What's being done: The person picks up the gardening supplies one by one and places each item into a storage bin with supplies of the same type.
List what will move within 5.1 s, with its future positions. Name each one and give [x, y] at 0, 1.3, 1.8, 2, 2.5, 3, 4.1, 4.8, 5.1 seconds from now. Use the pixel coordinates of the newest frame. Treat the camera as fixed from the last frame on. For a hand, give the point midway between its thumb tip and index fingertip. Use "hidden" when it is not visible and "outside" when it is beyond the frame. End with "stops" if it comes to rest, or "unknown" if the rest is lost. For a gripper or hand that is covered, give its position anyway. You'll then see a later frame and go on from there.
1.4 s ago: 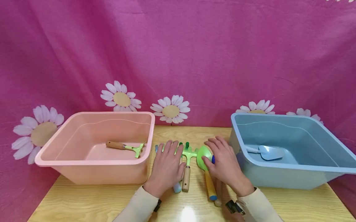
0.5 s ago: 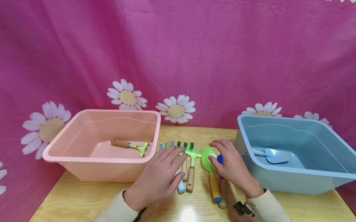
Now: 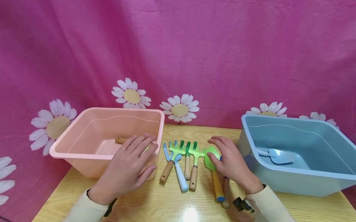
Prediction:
light green rake with wooden handle: [195, 166] [195, 166] [195, 166] [195, 166] [195, 166] [195, 166] [195, 165] [195, 159] [196, 153]
left hand: [161, 153] [107, 156] stops
right hand: [209, 146] [203, 144] [202, 148] [202, 150] [199, 155] [200, 160] [196, 169] [196, 163] [197, 158]

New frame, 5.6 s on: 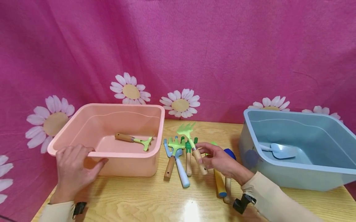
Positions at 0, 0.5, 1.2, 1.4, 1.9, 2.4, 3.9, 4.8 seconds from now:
light green rake with wooden handle: [194, 147] [189, 146] [186, 140] [186, 141] [183, 136] [172, 125] [133, 119] [118, 150]
right hand: [198, 151] [194, 151] [194, 145] [194, 146] [192, 140] [182, 129] [148, 122] [139, 115]

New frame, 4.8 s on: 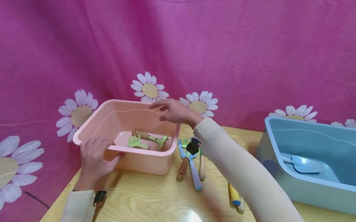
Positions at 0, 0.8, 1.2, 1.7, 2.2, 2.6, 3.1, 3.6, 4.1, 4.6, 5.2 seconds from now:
right hand: [158, 114] [187, 115] [199, 125] [207, 141] [205, 151] [204, 158] [204, 161] [205, 158] [205, 157] stops

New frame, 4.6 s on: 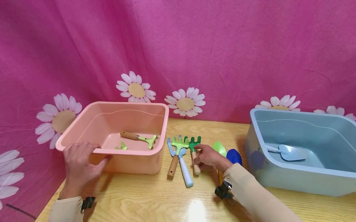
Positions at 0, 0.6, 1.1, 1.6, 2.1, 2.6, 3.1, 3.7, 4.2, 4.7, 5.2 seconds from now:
dark green rake with wooden handle: [194, 154] [194, 152] [196, 146] [197, 141] [192, 130] [187, 124] [185, 118] [181, 115] [172, 117] [166, 115] [154, 118]
right hand: [195, 153] [196, 151] [198, 145] [199, 140] [194, 131] [190, 125] [188, 120] [185, 116] [175, 117] [170, 117] [159, 119]

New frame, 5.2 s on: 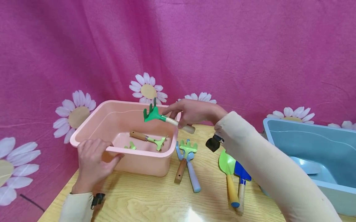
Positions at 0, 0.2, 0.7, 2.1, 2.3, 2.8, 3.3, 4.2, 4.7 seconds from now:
dark green rake with wooden handle: [168, 120] [163, 120] [155, 119] [146, 149] stops
right hand: [173, 121] [168, 121] [160, 121] [178, 116] [186, 123] [195, 141] [197, 157] [192, 169] [192, 166]

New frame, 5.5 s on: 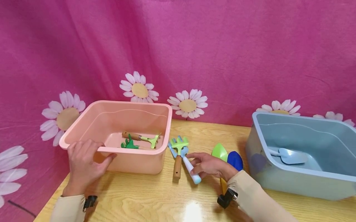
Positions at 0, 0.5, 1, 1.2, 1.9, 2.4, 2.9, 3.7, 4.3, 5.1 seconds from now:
light blue garden fork: [185, 160] [195, 153] [196, 139] [198, 138] [196, 137] [183, 127] [182, 124] [164, 113] [142, 111] [135, 116]
right hand: [190, 163] [199, 159] [201, 146] [201, 145] [202, 146] [194, 135] [193, 131] [177, 120] [154, 116] [149, 119]

